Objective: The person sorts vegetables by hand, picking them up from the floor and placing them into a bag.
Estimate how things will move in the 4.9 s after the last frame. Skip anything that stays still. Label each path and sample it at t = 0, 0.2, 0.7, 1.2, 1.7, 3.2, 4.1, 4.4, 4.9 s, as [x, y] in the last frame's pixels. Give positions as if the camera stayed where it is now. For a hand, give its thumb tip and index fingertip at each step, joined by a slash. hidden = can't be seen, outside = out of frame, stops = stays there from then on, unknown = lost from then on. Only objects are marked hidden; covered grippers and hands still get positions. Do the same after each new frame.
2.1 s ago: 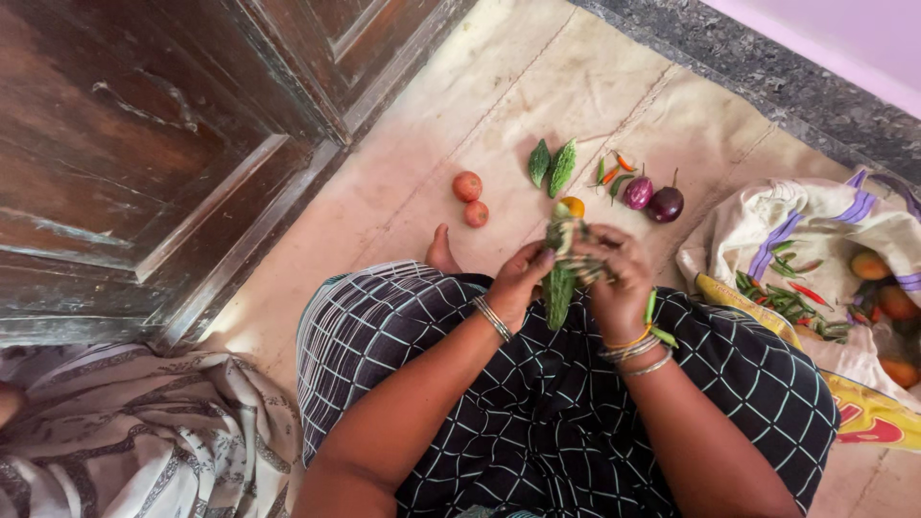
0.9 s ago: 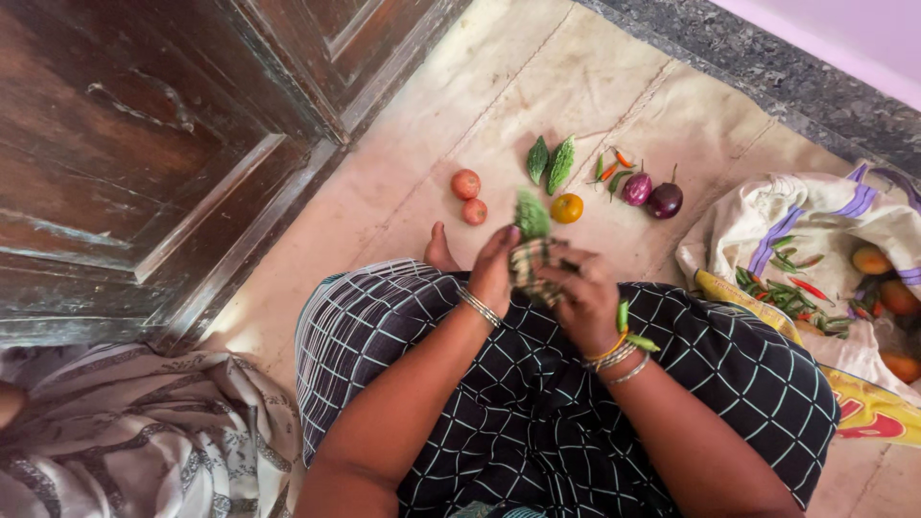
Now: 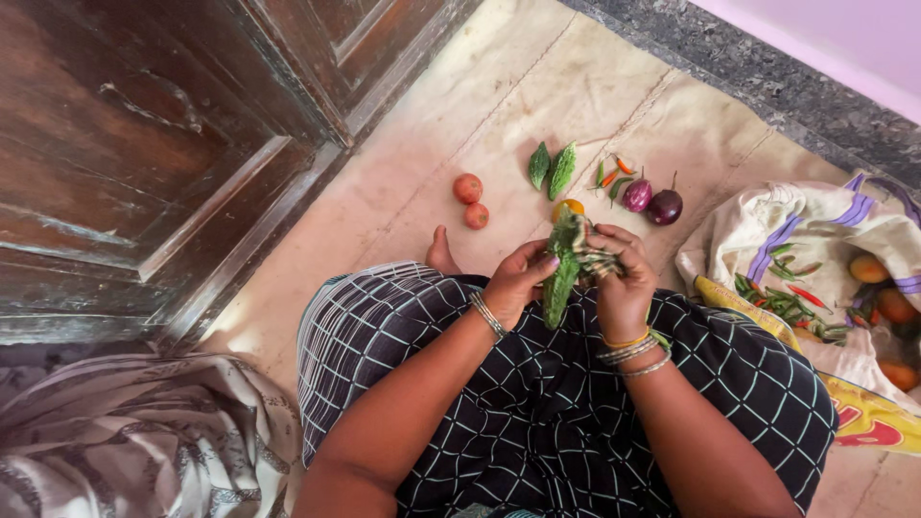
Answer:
large green bitter gourd: [563, 268] [539, 243] [561, 260] [540, 237] [531, 226] [554, 280] [558, 274] [545, 255] [557, 258]
small checkered cloth: [591, 253] [558, 265] [595, 250] [547, 264] [536, 272] [567, 249] [585, 246] [571, 254] [581, 253]
left hand: [551, 259]/[556, 245] [531, 241]/[537, 228] [551, 258]/[557, 236] [531, 254]/[535, 229] [525, 240]/[522, 219] [561, 274]/[548, 238] [549, 265]/[560, 250] [536, 249]/[545, 238] [543, 254]/[554, 235]
right hand: [593, 262]/[588, 241] [573, 277]/[559, 256] [599, 259]/[592, 231] [569, 272]/[553, 254] [554, 286]/[541, 264] [582, 263]/[572, 239] [594, 258]/[586, 233] [576, 269]/[570, 243] [584, 262]/[574, 241]

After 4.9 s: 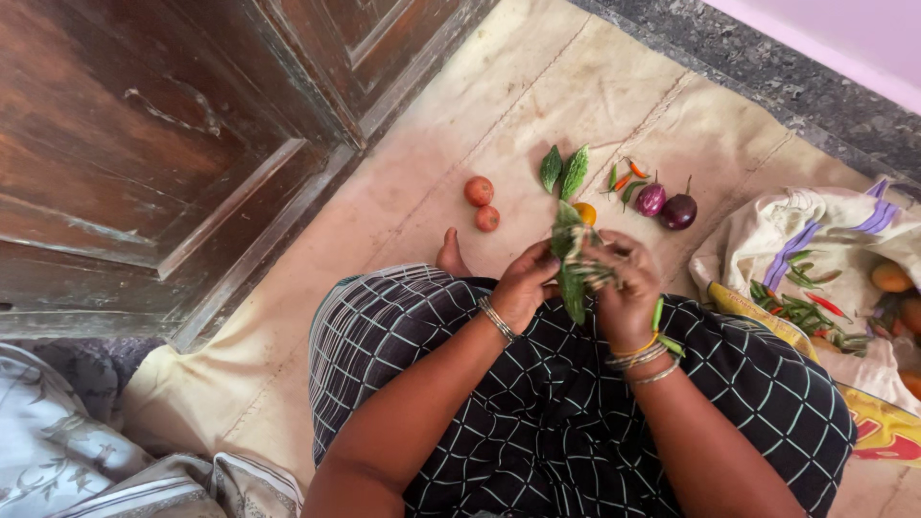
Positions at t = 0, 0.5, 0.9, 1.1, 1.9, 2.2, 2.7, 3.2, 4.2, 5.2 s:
large green bitter gourd: [568, 263] [542, 231] [567, 258] [541, 231] [553, 244] [561, 266] [586, 276] [555, 244] [558, 261] [553, 260]
small checkered cloth: [593, 259] [555, 270] [601, 263] [559, 272] [563, 272] [598, 263] [620, 244] [571, 270] [587, 272] [578, 267]
left hand: [555, 259]/[566, 241] [538, 253]/[543, 227] [553, 260]/[556, 238] [536, 248]/[537, 227] [544, 254]/[550, 245] [551, 256]/[553, 244] [565, 265]/[579, 252] [547, 249]/[552, 235] stops
right hand: [596, 269]/[586, 247] [573, 285]/[561, 270] [603, 271]/[594, 245] [576, 288]/[562, 270] [575, 283]/[566, 268] [597, 269]/[591, 243] [616, 259]/[616, 235] [580, 277]/[571, 256] [588, 278]/[582, 251] [578, 274]/[574, 254]

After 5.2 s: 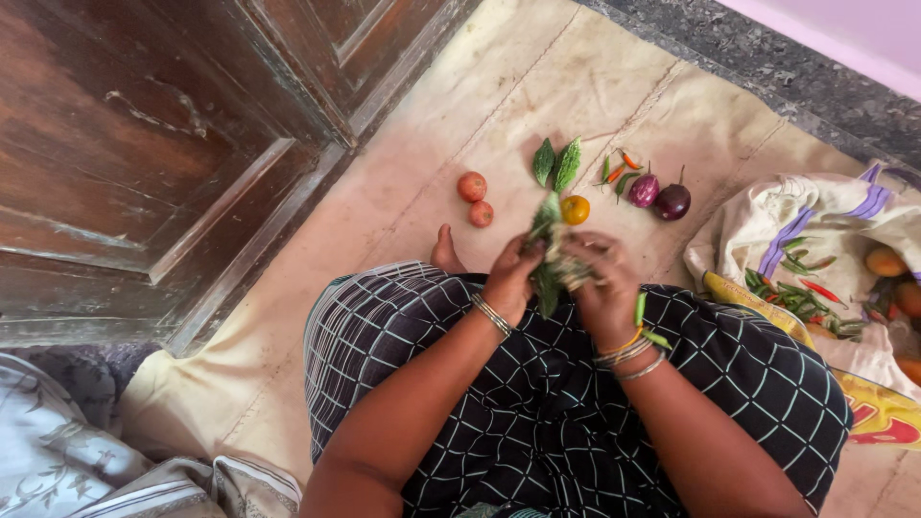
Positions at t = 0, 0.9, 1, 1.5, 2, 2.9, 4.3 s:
large green bitter gourd: [545, 255] [555, 259] [533, 248] [560, 262] [547, 246] [567, 265] [569, 266]
small checkered cloth: [570, 260] [588, 252] [562, 261] [594, 252] [570, 258] [604, 250] [603, 249]
left hand: [539, 244]/[544, 233] [544, 246]/[546, 240] [524, 233]/[532, 231] [547, 247]/[559, 239] [533, 242]/[544, 229] [556, 255]/[570, 249] [555, 259]/[566, 248]
right hand: [570, 268]/[566, 248] [584, 254]/[583, 223] [563, 272]/[553, 243] [590, 255]/[583, 227] [570, 267]/[557, 247] [600, 254]/[594, 227] [601, 256]/[593, 226]

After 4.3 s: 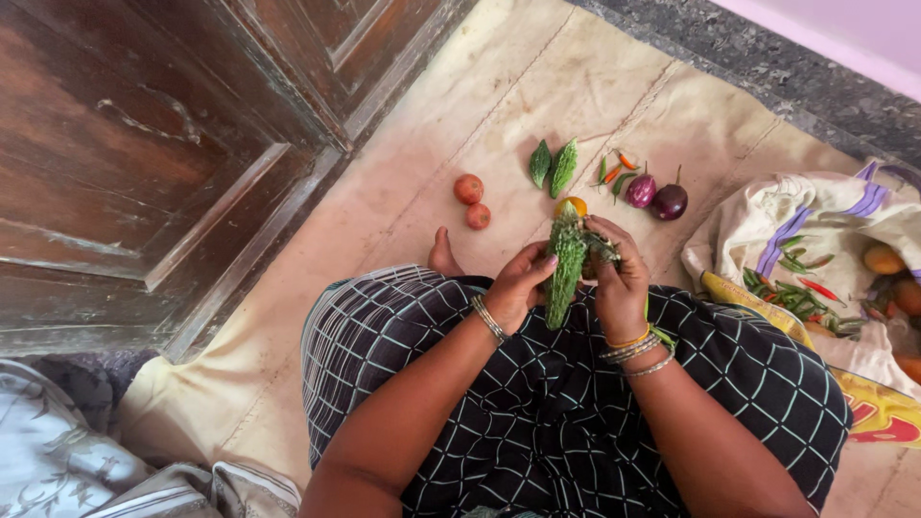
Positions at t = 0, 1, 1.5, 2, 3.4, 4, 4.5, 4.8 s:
large green bitter gourd: [566, 266] [536, 248] [570, 269] [555, 257] [551, 214] [602, 140] [623, 127] [546, 149]
small checkered cloth: [599, 249] [559, 267] [604, 252] [580, 256] [570, 224] [599, 186] [609, 180] [623, 192]
left hand: [551, 259]/[562, 248] [520, 237]/[530, 235] [549, 256]/[566, 246] [535, 249]/[547, 238] [539, 220]/[535, 211] [577, 181]/[559, 159] [587, 181]/[573, 154] [613, 199]/[604, 173]
right hand: [597, 256]/[588, 226] [570, 279]/[555, 256] [596, 253]/[593, 224] [580, 267]/[572, 238] [568, 235]/[564, 211] [596, 205]/[603, 177] [612, 197]/[613, 172] [620, 208]/[621, 186]

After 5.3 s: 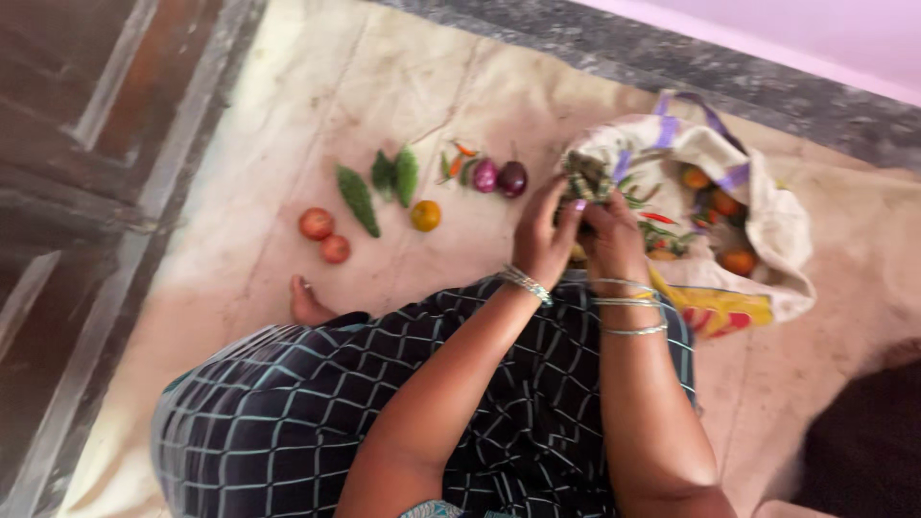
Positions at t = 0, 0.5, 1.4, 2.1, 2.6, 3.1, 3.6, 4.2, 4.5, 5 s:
small checkered cloth: [586, 180] [659, 226] hidden [591, 265] [555, 283] [541, 267] [507, 263] [462, 274] [473, 240] [445, 270]
round pale yellow vegetable: hidden hidden [672, 278] [620, 249] [495, 280] [498, 266] [480, 266] [465, 265] [458, 265] [454, 263]
left hand: [575, 203]/[563, 177] [648, 245]/[641, 239] [654, 282]/[646, 280] [579, 236]/[596, 246] [474, 269]/[475, 258] [488, 257]/[500, 252] [462, 254]/[481, 248] [462, 270]/[467, 254] [447, 262]/[453, 249] [448, 258]/[445, 241]
right hand: [584, 204]/[583, 178] [654, 242]/[655, 229] [658, 283]/[691, 250] [602, 263]/[620, 234] [562, 276]/[552, 275] [539, 277]/[542, 253] [510, 265]/[505, 243] [472, 277]/[463, 249] [476, 243]/[462, 231] [445, 285]/[437, 243]

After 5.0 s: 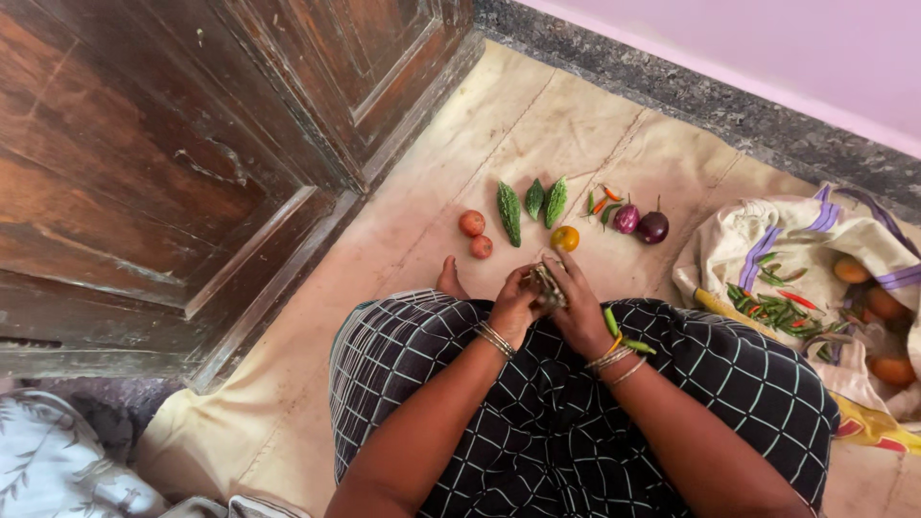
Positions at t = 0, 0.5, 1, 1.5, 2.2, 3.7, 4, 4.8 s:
small checkered cloth: [547, 286] [541, 285] [574, 275] [562, 280] [538, 294] [545, 294] [553, 292] [536, 290]
round pale yellow vegetable: [549, 285] [547, 282] [545, 278] [539, 277] [521, 267] [529, 273] stops
left hand: [542, 281]/[540, 266] [527, 277]/[533, 263] [527, 278]/[539, 264] [525, 276]/[533, 262] [514, 266]/[515, 250] [512, 263]/[532, 262] [502, 261]/[528, 259] [525, 282]/[526, 262]
right hand: [543, 300]/[547, 261] [554, 296]/[541, 268] [573, 280]/[563, 259] [563, 287]/[548, 271] [555, 303]/[530, 288] [565, 299]/[542, 291] [572, 299]/[547, 292] [538, 319]/[528, 282]

